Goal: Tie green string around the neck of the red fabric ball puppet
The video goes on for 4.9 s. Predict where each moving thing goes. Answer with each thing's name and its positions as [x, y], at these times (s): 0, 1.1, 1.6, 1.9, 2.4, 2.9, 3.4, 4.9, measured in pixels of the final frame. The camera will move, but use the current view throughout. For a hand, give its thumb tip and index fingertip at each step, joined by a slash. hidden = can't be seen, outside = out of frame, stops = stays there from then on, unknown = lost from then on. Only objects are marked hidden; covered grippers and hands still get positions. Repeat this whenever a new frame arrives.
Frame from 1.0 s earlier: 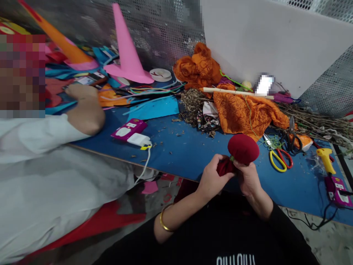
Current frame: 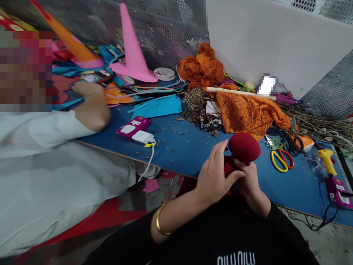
red fabric ball puppet on a stick: [244, 147] [241, 153] [241, 153] [240, 153] [240, 154] [241, 155] [239, 149] [238, 148]
left hand: [239, 168]/[227, 143] [230, 176]/[236, 168] [231, 177]/[235, 166] [228, 175]/[232, 170] [235, 181]/[233, 173] [231, 176]/[231, 175] [228, 169]/[229, 159] [227, 173]/[226, 171]
right hand: [232, 161]/[234, 154] [230, 168]/[234, 162] [230, 167]/[234, 162] [229, 168]/[233, 159] [230, 169]/[233, 159] [230, 168]/[233, 163] [248, 164]/[241, 174] [236, 163]/[230, 172]

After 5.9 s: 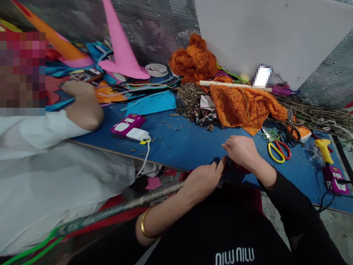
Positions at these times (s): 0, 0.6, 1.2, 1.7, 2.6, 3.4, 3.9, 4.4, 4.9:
red fabric ball puppet on a stick: [237, 166] [232, 163] [239, 164] [238, 146] [239, 146] [237, 146] [231, 164] [239, 169] [239, 171]
green string: hidden hidden [247, 143] [225, 158] [231, 161] [229, 158] [229, 160] stops
left hand: [216, 171]/[225, 158] [215, 170]/[225, 160] [216, 177]/[222, 165] [223, 169]/[225, 161] [226, 166]/[222, 168] [225, 168]/[228, 164] [220, 172]/[227, 164] [218, 175]/[225, 162] [215, 176]/[227, 166]
right hand: [224, 144]/[227, 150] [225, 153]/[230, 160] [264, 130]/[262, 136] [226, 167]/[223, 156] [236, 166]/[236, 179] [231, 161]/[231, 172] [225, 145]/[224, 155] [226, 146]/[227, 155] [226, 148]/[226, 156]

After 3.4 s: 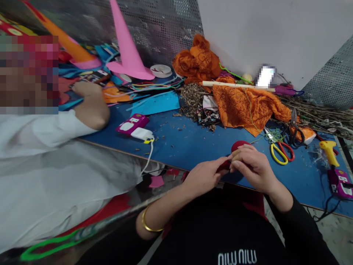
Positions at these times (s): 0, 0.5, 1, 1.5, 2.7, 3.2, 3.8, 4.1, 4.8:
red fabric ball puppet on a stick: [239, 146] [233, 165] [241, 170] [241, 172] [245, 148] [244, 145] [244, 149] [241, 144] [241, 144]
green string: [231, 159] [231, 161] [232, 161] [232, 162] [228, 158] [233, 164] [235, 167] [228, 162] hidden
left hand: [227, 169]/[230, 164] [222, 173]/[229, 165] [219, 175]/[227, 163] [217, 176]/[229, 166] [226, 170]/[229, 156] [228, 166]/[231, 158] [226, 168]/[227, 152] [224, 163]/[224, 162] [221, 169]/[223, 168]
right hand: [233, 162]/[233, 173] [227, 146]/[226, 156] [228, 147]/[229, 156] [228, 149]/[228, 157] [229, 169]/[225, 150] [246, 189]/[232, 197] [240, 171]/[237, 186] [232, 189]/[227, 195] [220, 157]/[220, 164]

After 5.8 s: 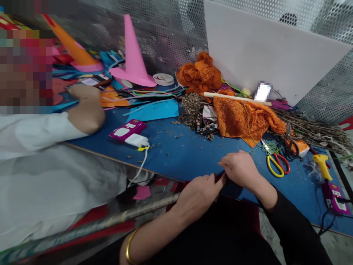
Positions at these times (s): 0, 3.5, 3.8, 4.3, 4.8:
red fabric ball puppet on a stick: [224, 177] [162, 130] [212, 135] [228, 121] [239, 135]
green string: hidden [203, 161] [203, 161] [221, 147] [229, 153]
left hand: [213, 186]/[225, 174] [157, 161]/[153, 149] [197, 160]/[197, 152] [210, 147]/[212, 137] [219, 154]/[216, 157]
right hand: [220, 163]/[225, 170] [277, 218]/[282, 226] [265, 183]/[261, 175] [224, 155]/[223, 164] [233, 154]/[230, 172]

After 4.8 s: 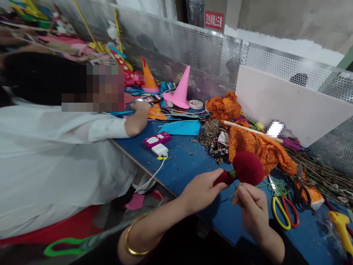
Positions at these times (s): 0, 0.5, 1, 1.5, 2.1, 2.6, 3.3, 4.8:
red fabric ball puppet on a stick: [248, 168] [241, 167] [238, 172] [241, 201] [241, 208] [239, 189] [230, 193] [210, 176]
green string: [235, 184] [230, 183] [231, 185] [234, 192] [232, 193] [241, 179] [248, 166] [240, 155]
left hand: [225, 183]/[222, 185] [222, 181]/[223, 176] [222, 191]/[224, 187] [219, 202]/[226, 196] [213, 207]/[228, 198] [216, 200]/[223, 191] [205, 201]/[213, 190] [186, 194]/[189, 179]
right hand: [239, 187]/[233, 206] [232, 190]/[228, 210] [244, 184]/[233, 192] [236, 178]/[231, 187] [231, 180]/[232, 189] [253, 168]/[250, 179] [267, 159]/[267, 164] [264, 156]/[261, 159]

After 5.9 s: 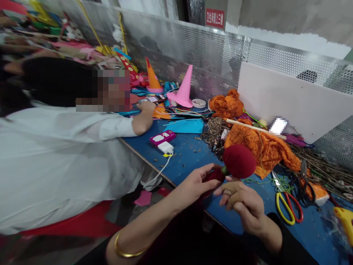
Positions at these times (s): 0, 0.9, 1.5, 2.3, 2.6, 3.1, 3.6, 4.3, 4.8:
red fabric ball puppet on a stick: [239, 161] [237, 168] [234, 175] [239, 198] [239, 199] [222, 159] [232, 191] [224, 155] [231, 160]
green string: [229, 181] [222, 181] [228, 185] [234, 189] [233, 188] [241, 164] [210, 196] [221, 175] [221, 178]
left hand: [223, 183]/[224, 174] [215, 182]/[221, 173] [221, 192]/[222, 189] [214, 201]/[227, 192] [213, 201]/[226, 193] [202, 177]/[207, 166] [205, 204]/[212, 193] [211, 177]/[211, 169] [214, 182]/[215, 172]
right hand: [233, 204]/[225, 214] [226, 189]/[226, 207] [234, 180]/[232, 193] [232, 173]/[230, 184] [231, 174]/[231, 186] [260, 165]/[260, 175] [252, 172]/[252, 177] [227, 185]/[226, 198] [218, 187]/[220, 194]

